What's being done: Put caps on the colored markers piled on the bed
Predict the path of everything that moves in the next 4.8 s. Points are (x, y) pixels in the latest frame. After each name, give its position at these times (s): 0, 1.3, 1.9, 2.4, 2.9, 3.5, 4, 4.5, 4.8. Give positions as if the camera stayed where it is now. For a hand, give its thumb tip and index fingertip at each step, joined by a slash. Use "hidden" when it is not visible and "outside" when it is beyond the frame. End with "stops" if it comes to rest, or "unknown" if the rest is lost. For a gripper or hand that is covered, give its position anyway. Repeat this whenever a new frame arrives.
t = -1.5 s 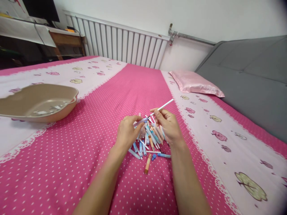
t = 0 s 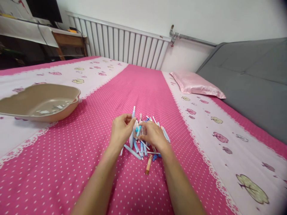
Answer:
white pen refill: (134, 108) (136, 108) (152, 118) hidden hidden hidden hidden hidden hidden
pale lavender pen grip section: (133, 116) (135, 116) (146, 123) (146, 123) (147, 123) (147, 123) (148, 123) (149, 123) (146, 123)
light blue marker barrel: (139, 131) (140, 128) (160, 112) (155, 115) (154, 114) (154, 113) (154, 113) (155, 113) (151, 112)
left hand: (136, 118)/(134, 120) (137, 119)/(135, 120) (146, 127)/(145, 128) (147, 127)/(147, 128) (148, 126)/(148, 128) (147, 127)/(146, 133) (148, 127)/(148, 132) (151, 127)/(150, 131) (148, 125)/(148, 130)
right hand: (138, 137)/(139, 125) (138, 132)/(140, 128) (163, 108)/(167, 107) (156, 111)/(159, 108) (154, 111)/(158, 107) (150, 117)/(151, 109) (149, 118)/(150, 110) (150, 116)/(150, 109) (152, 117)/(150, 107)

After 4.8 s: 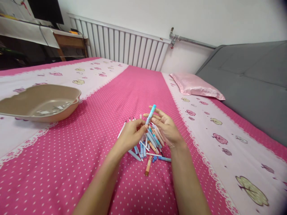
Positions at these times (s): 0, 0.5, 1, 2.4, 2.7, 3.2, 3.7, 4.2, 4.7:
pale lavender pen grip section: (147, 124) (150, 124) (148, 124) (151, 123) (149, 124) (132, 116) (133, 116) (134, 116) (132, 120)
light blue marker barrel: (152, 113) (155, 114) (153, 113) (154, 112) (153, 113) (133, 105) (134, 105) (136, 106) (141, 115)
blue marker cap: hidden hidden hidden hidden hidden (135, 131) (135, 131) (142, 120) (154, 112)
left hand: (148, 126)/(148, 131) (151, 128)/(152, 131) (149, 126)/(150, 132) (154, 127)/(153, 135) (152, 128)/(150, 132) (135, 117)/(134, 118) (135, 117)/(135, 118) (137, 118)/(136, 119) (134, 121)/(134, 120)
right hand: (152, 118)/(150, 108) (149, 119)/(150, 111) (150, 120)/(150, 109) (151, 120)/(149, 112) (149, 121)/(147, 113) (141, 124)/(138, 117) (136, 134)/(134, 129) (141, 122)/(140, 118) (157, 111)/(152, 112)

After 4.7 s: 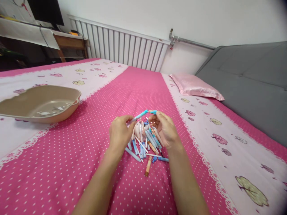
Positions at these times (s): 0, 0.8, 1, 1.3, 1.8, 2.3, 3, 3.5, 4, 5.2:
pale lavender pen grip section: (132, 121) (133, 121) (133, 121) (133, 121) (136, 122) (136, 121) (135, 126) (154, 117) (193, 124) (214, 138)
light blue marker barrel: (141, 115) (142, 117) (142, 117) (143, 117) (144, 116) (136, 107) (132, 110) (156, 103) (193, 117) (211, 129)
blue marker cap: (153, 112) (152, 113) (152, 113) (152, 113) (152, 110) (137, 96) (130, 100) (157, 91) (190, 111) (184, 115)
left hand: (134, 121)/(134, 121) (133, 122)/(133, 121) (134, 122)/(133, 121) (134, 123)/(134, 121) (139, 123)/(139, 123) (140, 119)/(139, 119) (137, 115)/(136, 114) (140, 117)/(137, 115) (138, 117)/(135, 115) (139, 129)/(134, 122)
right hand: (156, 111)/(151, 113) (156, 111)/(150, 116) (155, 111)/(150, 116) (155, 112)/(150, 117) (153, 112)/(147, 116) (135, 133)/(134, 126) (134, 135)/(134, 133) (151, 119)/(152, 118) (190, 126)/(191, 126) (213, 194)/(219, 181)

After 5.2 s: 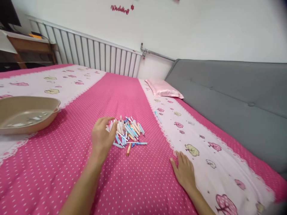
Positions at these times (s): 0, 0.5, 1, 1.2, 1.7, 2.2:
left hand: (116, 123)/(114, 120) (73, 207)/(66, 185) (72, 214)/(65, 191) (72, 214)/(65, 192) (72, 214)/(65, 192) (73, 212)/(66, 192)
right hand: (172, 160)/(176, 152) (180, 165)/(184, 159) (183, 169)/(186, 163) stops

